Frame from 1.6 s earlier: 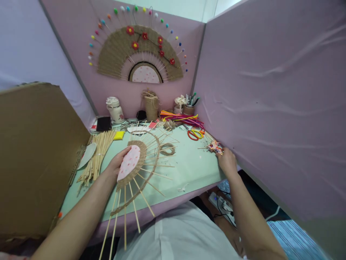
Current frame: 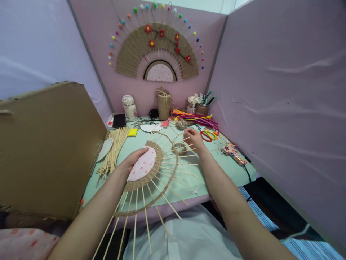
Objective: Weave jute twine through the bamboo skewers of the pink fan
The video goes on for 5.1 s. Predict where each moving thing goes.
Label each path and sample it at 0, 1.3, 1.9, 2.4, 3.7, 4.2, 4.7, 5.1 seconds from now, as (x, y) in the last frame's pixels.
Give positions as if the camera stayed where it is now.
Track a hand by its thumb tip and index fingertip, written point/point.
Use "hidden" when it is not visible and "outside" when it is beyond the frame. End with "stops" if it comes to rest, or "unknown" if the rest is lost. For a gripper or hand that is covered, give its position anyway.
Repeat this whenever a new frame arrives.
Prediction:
pink fan with bamboo skewers: (154, 173) (159, 178) (158, 176) (156, 171) (156, 172) (156, 175) (156, 176) (155, 178)
floral patterned hot glue gun: (234, 153) (234, 153) (234, 153) (234, 151) (234, 144) (232, 147) (229, 150) (229, 150)
right hand: (184, 132)/(186, 133) (175, 135)/(177, 139) (177, 136)/(176, 138) (232, 155)/(238, 149) (234, 151)/(234, 141) (214, 142)/(214, 135) (170, 139)/(170, 140) (179, 136)/(174, 136)

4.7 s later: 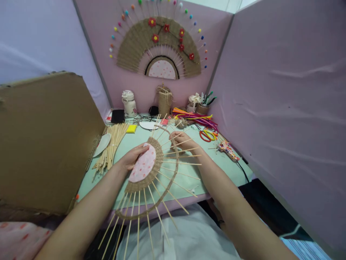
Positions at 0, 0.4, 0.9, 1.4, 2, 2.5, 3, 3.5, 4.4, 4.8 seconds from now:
pink fan with bamboo skewers: (154, 173) (153, 176) (154, 180) (155, 183) (156, 183) (156, 179) (158, 180) stops
loose coil of jute twine: (176, 145) (178, 146) (177, 146) (177, 145) (173, 143) (171, 138) (171, 138) (170, 138) (168, 134) (167, 133)
left hand: (150, 148)/(149, 148) (152, 150)/(151, 150) (155, 154)/(154, 155) (156, 156)/(155, 157) (157, 154)/(154, 154) (164, 135)/(164, 137) (168, 136)/(167, 135) (166, 138)/(169, 136) stops
right hand: (169, 137)/(169, 139) (178, 135)/(173, 135) (183, 134)/(178, 128) (180, 133)/(178, 128) (168, 133)/(170, 132) (168, 131)/(169, 131) (167, 131)/(170, 129) (167, 130)/(169, 128) (166, 123)/(166, 118) (163, 121)/(165, 117)

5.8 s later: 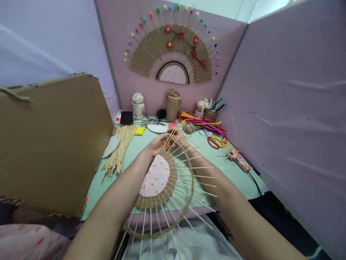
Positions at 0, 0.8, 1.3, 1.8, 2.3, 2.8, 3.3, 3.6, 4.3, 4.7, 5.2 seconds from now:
right hand: (166, 135)/(169, 132) (176, 128)/(177, 127) (176, 129)/(177, 128) (176, 130)/(177, 129) (176, 130)/(177, 131) (176, 131)/(177, 131) (176, 132)/(177, 130) (175, 134)/(175, 133) (165, 131)/(168, 132) (170, 128)/(170, 129) (177, 125)/(177, 125)

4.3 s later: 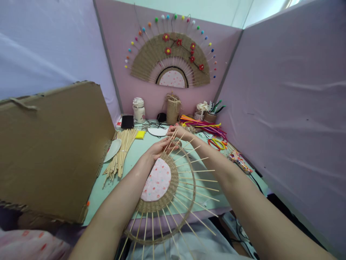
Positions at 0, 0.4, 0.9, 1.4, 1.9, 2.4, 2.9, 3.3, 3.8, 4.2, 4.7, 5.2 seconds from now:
loose coil of jute twine: (176, 144) (177, 143) (178, 144) (181, 145) (179, 147) (179, 146) (180, 145) (183, 145) stops
right hand: (166, 135)/(169, 135) (170, 131)/(171, 132) (177, 128)/(177, 128) (181, 141)/(180, 142) (179, 146)/(178, 146) (180, 143)/(179, 142) (182, 141)/(181, 140) (183, 128)/(182, 127) (182, 131)/(183, 129) (184, 130)/(184, 131) (187, 136)/(185, 148) (188, 137)/(184, 147)

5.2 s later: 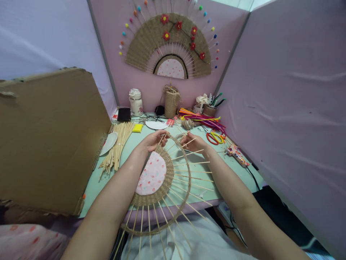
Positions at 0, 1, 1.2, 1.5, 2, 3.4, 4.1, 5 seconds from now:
pink fan with bamboo skewers: (164, 183) (164, 183) (163, 183) (163, 183) (163, 184) (155, 181) (155, 181) (146, 168)
loose coil of jute twine: (181, 139) (187, 143) (189, 143) (192, 143) (190, 145) (186, 143) (194, 147) (183, 143)
left hand: (167, 132)/(169, 133) (167, 140)/(171, 128) (167, 141)/(172, 129) (167, 140)/(170, 128) (166, 139)/(171, 127) (141, 134)/(155, 125) (141, 133)/(151, 126) (131, 124)/(138, 117)
right hand: (186, 131)/(182, 141) (194, 131)/(190, 139) (195, 129)/(192, 132) (196, 128)/(193, 129) (188, 156)/(183, 154) (183, 150)/(179, 149) (197, 141)/(193, 142) (181, 127)/(168, 142)

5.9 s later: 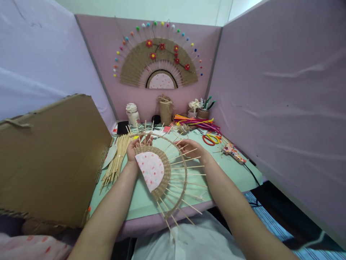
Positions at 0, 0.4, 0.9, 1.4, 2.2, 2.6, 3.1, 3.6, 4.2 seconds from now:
pink fan with bamboo skewers: (164, 172) (162, 177) (162, 178) stops
left hand: (140, 139)/(143, 134) (130, 137)/(144, 133) (158, 143)/(168, 144) (156, 143)/(168, 144) stops
right hand: (180, 141)/(175, 144) (183, 146)/(176, 148) (182, 146)/(174, 148) (188, 133)/(182, 135) (188, 138)/(187, 136) (189, 135)/(189, 132) (186, 140)/(185, 138) (182, 162)/(180, 161) (193, 139)/(192, 136)

